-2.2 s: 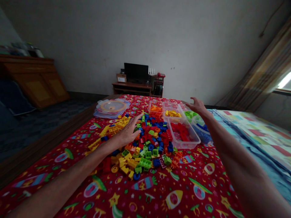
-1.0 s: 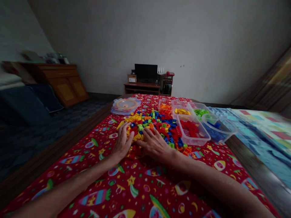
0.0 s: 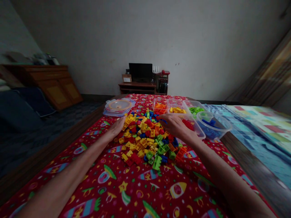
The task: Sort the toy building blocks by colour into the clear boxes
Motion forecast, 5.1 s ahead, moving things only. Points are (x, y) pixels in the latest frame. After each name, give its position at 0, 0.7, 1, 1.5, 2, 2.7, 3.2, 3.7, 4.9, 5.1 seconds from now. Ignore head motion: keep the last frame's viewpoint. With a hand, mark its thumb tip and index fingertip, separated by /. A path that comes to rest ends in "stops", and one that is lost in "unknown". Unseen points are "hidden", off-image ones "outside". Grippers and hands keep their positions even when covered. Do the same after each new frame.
pile of mixed building blocks: (148, 141) (149, 143) (141, 144) stops
handful of yellow blocks: hidden hidden hidden (142, 126) (150, 116) (144, 119) (146, 120) (158, 113) (178, 101) (180, 100)
left hand: (125, 118)/(128, 118) (147, 124)/(150, 121) (141, 122)/(144, 120) (139, 130)/(142, 125) (137, 131)/(138, 127) (142, 124)/(141, 114) (141, 125)/(144, 118) (125, 135)/(130, 135) (143, 131)/(149, 128) (143, 131)/(148, 128)
right hand: (162, 121)/(160, 124) (162, 123)/(158, 125) (154, 123)/(150, 121) (142, 127)/(137, 124) (149, 113)/(147, 111) (142, 120)/(140, 116) (142, 126)/(142, 122) (152, 118)/(156, 112) unknown

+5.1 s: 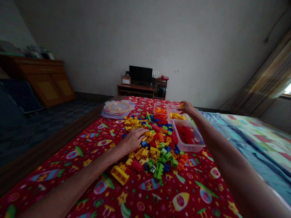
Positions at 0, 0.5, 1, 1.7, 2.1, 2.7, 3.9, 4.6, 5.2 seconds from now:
long yellow block: hidden hidden hidden hidden (142, 138) hidden (168, 115) hidden hidden
left hand: (144, 135)/(150, 133) (144, 135)/(150, 132) (143, 136)/(148, 133) (145, 132)/(146, 119) (142, 141)/(147, 134) (141, 150)/(152, 140) (142, 133)/(147, 122) (143, 132)/(144, 127) (150, 143)/(154, 138)
right hand: (176, 110)/(179, 105) (178, 103)/(179, 102) (164, 114)/(160, 114) (162, 132)/(156, 129) (155, 146)/(151, 141) (160, 139)/(156, 138) (173, 119)/(172, 118) (165, 127)/(163, 128) (159, 129)/(155, 125)

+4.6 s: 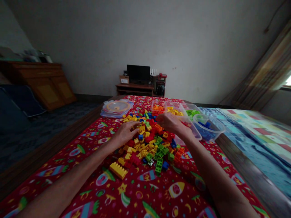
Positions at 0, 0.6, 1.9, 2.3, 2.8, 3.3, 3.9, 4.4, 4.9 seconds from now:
pile of mixed building blocks: (149, 142) (149, 142) (149, 142) (149, 142) (149, 142) (149, 142) (147, 133) (149, 140) (146, 140)
left hand: (140, 129)/(142, 124) (147, 139)/(151, 134) (146, 131)/(147, 125) (145, 131)/(148, 124) (146, 133)/(145, 117) (149, 133)/(152, 124) (160, 159)/(167, 156) (143, 131)/(144, 127) (144, 130)/(141, 122)
right hand: (161, 123)/(159, 125) (156, 125)/(152, 122) (157, 124)/(154, 124) (152, 133)/(151, 133) (143, 130)/(143, 130) (171, 115)/(172, 115) (172, 114)/(169, 113) (161, 123)/(159, 125) (144, 135)/(141, 132)

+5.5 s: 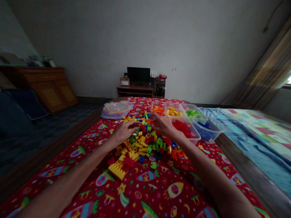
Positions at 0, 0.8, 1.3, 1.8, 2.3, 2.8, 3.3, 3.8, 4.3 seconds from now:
pile of mixed building blocks: (146, 142) (146, 142) (146, 142) (146, 142) (146, 142) (146, 142) (143, 134) (147, 138) (147, 139)
long wide yellow block: (117, 171) (117, 171) (117, 171) (117, 171) (117, 171) (117, 171) (135, 158) hidden hidden
orange block: hidden (158, 128) (159, 120) (162, 101) hidden hidden hidden hidden hidden
left hand: (140, 128)/(141, 125) (133, 138)/(136, 129) (136, 130)/(137, 123) (141, 134)/(140, 126) (137, 129)/(140, 124) (111, 185)/(117, 146) (141, 158)/(142, 139) (151, 129)/(149, 118) (147, 120)/(145, 119)
right hand: (152, 125)/(150, 120) (162, 129)/(157, 128) (159, 124)/(157, 122) (162, 104)/(160, 101) (168, 131)/(164, 135) (184, 161)/(177, 149) (161, 149)/(159, 145) (156, 123)/(157, 122) (158, 122)/(159, 125)

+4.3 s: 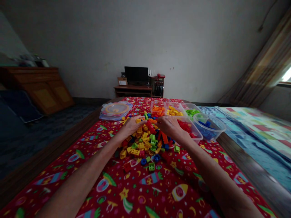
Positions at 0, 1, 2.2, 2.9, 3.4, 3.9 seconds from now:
small yellow block: hidden hidden hidden (154, 116) (170, 105) hidden
left hand: (148, 121)/(146, 120) (140, 114)/(141, 116) (142, 114)/(144, 117) (135, 113)/(138, 111) (135, 114)/(136, 111) (133, 134)/(137, 133)
right hand: (159, 122)/(160, 126) (148, 123)/(145, 118) unknown

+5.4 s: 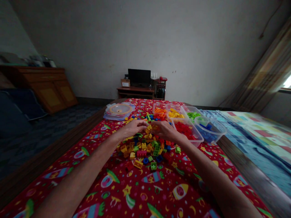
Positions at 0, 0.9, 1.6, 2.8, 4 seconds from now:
yellow block: (149, 128) (168, 111) hidden hidden hidden
left hand: (151, 128)/(149, 128) (145, 119)/(146, 117) (144, 129)/(146, 128) (146, 133)/(147, 131) (154, 127)/(153, 123)
right hand: (153, 132)/(151, 130) (168, 114)/(167, 115) (165, 115)/(163, 117) (159, 137)/(158, 133) (149, 136)/(147, 127)

